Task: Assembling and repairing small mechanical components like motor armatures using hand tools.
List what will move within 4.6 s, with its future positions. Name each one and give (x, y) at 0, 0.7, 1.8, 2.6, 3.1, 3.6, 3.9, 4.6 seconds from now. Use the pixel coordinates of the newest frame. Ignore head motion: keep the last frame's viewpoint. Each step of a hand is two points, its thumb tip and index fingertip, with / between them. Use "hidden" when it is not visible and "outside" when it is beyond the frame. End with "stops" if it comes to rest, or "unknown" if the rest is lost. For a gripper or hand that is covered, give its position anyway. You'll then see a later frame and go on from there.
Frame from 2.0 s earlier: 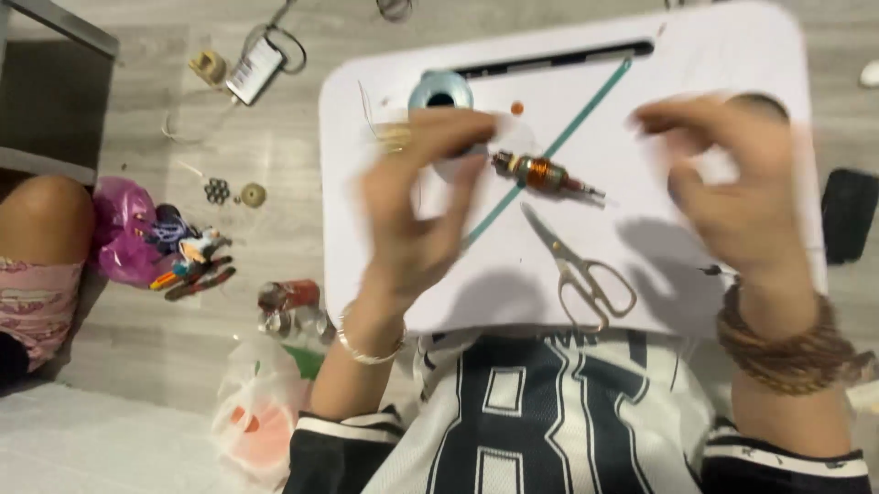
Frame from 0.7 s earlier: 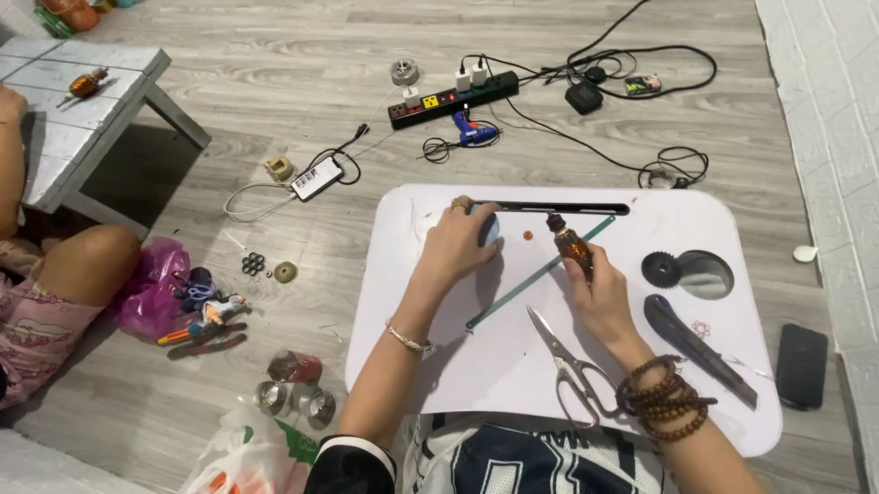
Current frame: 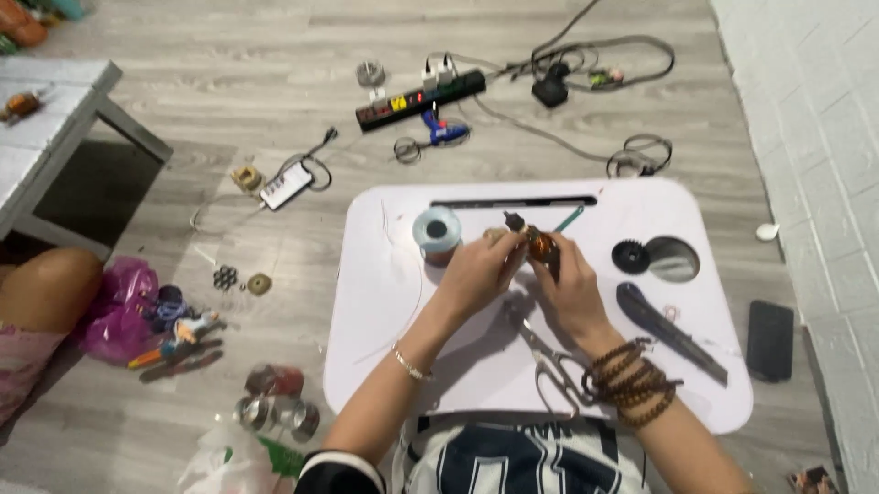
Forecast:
copper-wound motor armature: (540, 246) (552, 231) (580, 234) (594, 224) (584, 229) (597, 226) (611, 220) (581, 232)
blue spool of copper wire: (437, 235) (437, 235) (440, 240) (418, 238) (413, 246) (378, 239) (380, 227) (366, 216)
left hand: (524, 248)/(525, 241) (522, 258)/(524, 257) (462, 218)/(421, 216) (428, 255)/(424, 218) (427, 255)/(418, 222) (394, 208)/(362, 206) (390, 225)/(373, 196) (544, 264)/(550, 260)
right hand: (531, 255)/(541, 234) (543, 248)/(546, 230) (581, 244)/(565, 234) (593, 238)/(574, 225) (585, 242)/(566, 228) (596, 238)/(578, 220) (610, 233)/(590, 218) (583, 248)/(565, 232)

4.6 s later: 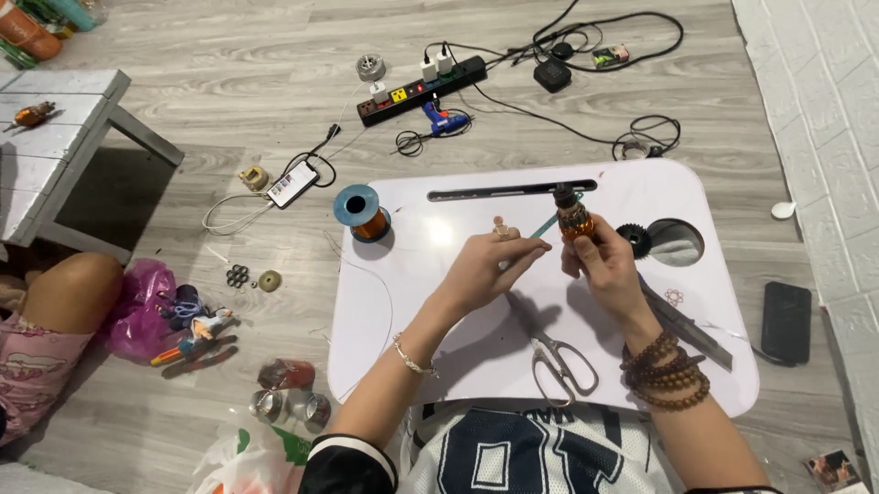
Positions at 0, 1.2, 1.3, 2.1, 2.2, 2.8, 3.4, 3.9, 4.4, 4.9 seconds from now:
copper-wound motor armature: (573, 220) (553, 221) (563, 212) (553, 227) (554, 226) (544, 233) (545, 232) (547, 234) (539, 247) (540, 241)
left hand: (539, 254)/(545, 249) (538, 273)/(541, 272) (534, 273)/(538, 271) (457, 212)/(454, 203) (466, 218)/(458, 185) (540, 254)/(534, 248) (530, 245)/(526, 245) (532, 244)/(533, 245) (521, 249)/(504, 251) (520, 244)/(505, 252)
right hand: (580, 236)/(562, 220) (549, 235)/(551, 219) (565, 223)/(557, 217) (563, 232)/(541, 236) (564, 232)/(542, 238) (559, 235)/(540, 250) (563, 235)/(538, 242) (565, 236)/(541, 249) (554, 252)/(531, 247) (538, 266)/(534, 229)

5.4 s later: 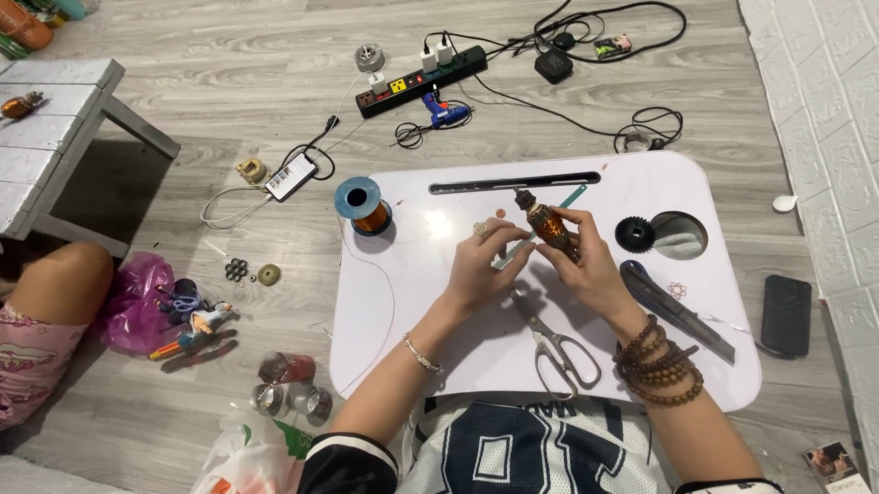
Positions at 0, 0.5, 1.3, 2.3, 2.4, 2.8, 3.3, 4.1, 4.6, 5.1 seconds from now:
copper-wound motor armature: (548, 225) (540, 224) (551, 221) (540, 237) (532, 252) (518, 275) (550, 216) (521, 275) (537, 229) (537, 236)
left hand: (533, 243)/(529, 238) (548, 238)/(541, 234) (541, 234)/(528, 233) (507, 228)/(507, 230) (504, 219)/(505, 223) (504, 217)/(505, 219) (527, 245)/(526, 249) (509, 242)/(510, 243) (522, 241)/(521, 242) (518, 243)/(515, 241)
right hand: (539, 247)/(552, 209) (541, 249)/(547, 215) (543, 238)/(557, 214) (533, 257)/(539, 224) (528, 268)/(527, 233) (521, 288)/(512, 259) (556, 233)/(551, 214) (536, 291)/(518, 263) (537, 244)/(539, 215) (557, 233)/(536, 219)

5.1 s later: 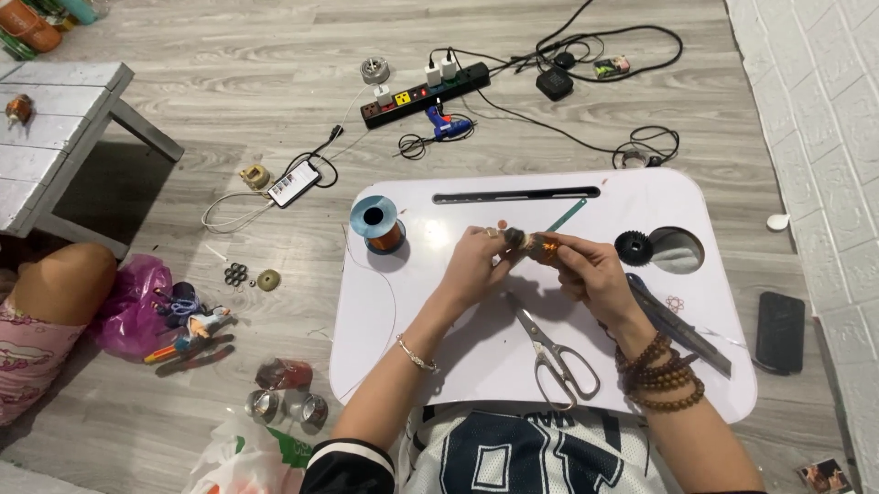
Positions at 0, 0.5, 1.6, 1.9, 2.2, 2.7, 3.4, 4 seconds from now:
copper-wound motor armature: (543, 247) (538, 263) (552, 245) (547, 255) (560, 243) (589, 237) (699, 229) (700, 252)
blue spool of copper wire: (378, 224) (378, 224) (378, 224) (378, 224) (378, 224) (401, 236) (406, 237) (417, 244)
left hand: (523, 254)/(520, 252) (519, 250)/(518, 250) (543, 260)/(539, 215) (504, 222)/(516, 214) (525, 247)/(524, 247) (432, 275)/(427, 216) (437, 261)/(424, 228) (430, 245)/(429, 223)
right hand: (563, 245)/(542, 231) (529, 273)/(527, 256) (562, 243)/(549, 238) (560, 246)/(544, 245) (581, 236)/(561, 236) (612, 229)/(593, 241) (735, 231)/(690, 216) (734, 261)/(709, 271)

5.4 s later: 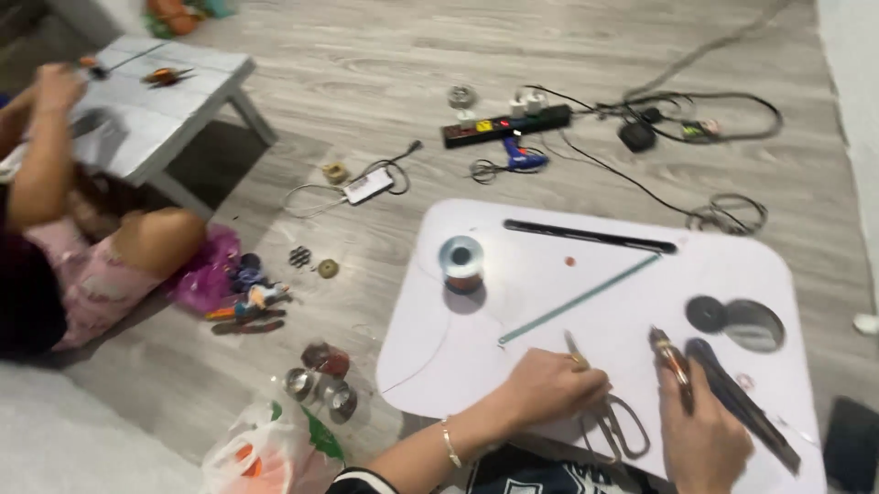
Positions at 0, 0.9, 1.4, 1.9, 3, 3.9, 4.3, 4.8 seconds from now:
metal scissors: (602, 406) (602, 406) (631, 450) (653, 482) (634, 435) (610, 427) (606, 420) (598, 424)
left hand: (603, 380)/(583, 384) (602, 368)/(593, 366) (590, 358)/(587, 356) (579, 355)/(577, 354) (576, 347)/(574, 340) (472, 203)/(471, 198) (399, 227)/(399, 226) (510, 252)/(502, 252)

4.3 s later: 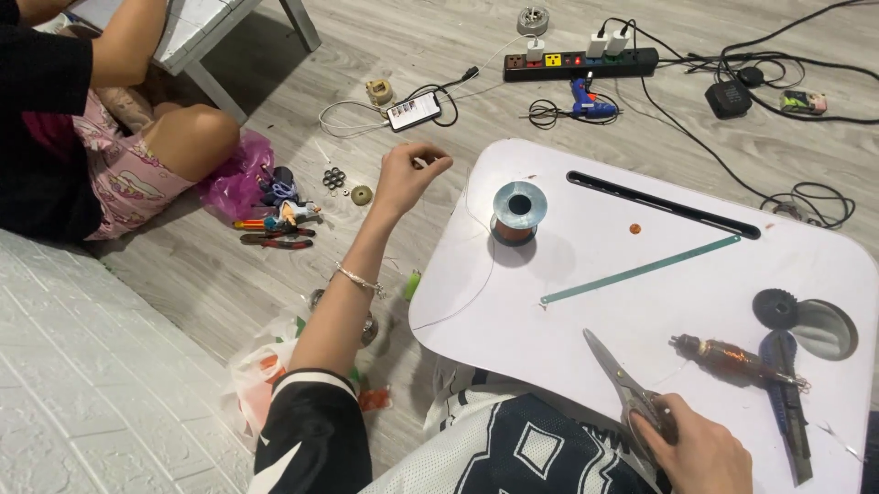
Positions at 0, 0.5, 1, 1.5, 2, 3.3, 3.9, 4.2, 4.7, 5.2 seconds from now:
metal scissors: (633, 395) (626, 398) (624, 389) (640, 371) (646, 369) (630, 357) stops
cluster of dark ring bearings: (334, 177) (334, 177) (334, 177) (334, 177) (334, 177) (334, 177) (334, 177) (342, 178) (280, 171) (303, 60)
left hand: (448, 163)/(447, 161) (580, 210)/(570, 208) (546, 118)/(539, 117) (461, 254)/(456, 254) (570, 227)/(573, 217) (361, 362)/(378, 349) (310, 164)/(307, 165) (342, 178)/(328, 170) (289, 171)/(275, 167) (300, 51)/(316, 58)
right hand: (633, 421)/(658, 419) (623, 420)/(650, 418) (624, 413)/(647, 414) (636, 402)/(665, 389) (639, 404)/(665, 381) (665, 364)/(681, 349) unknown

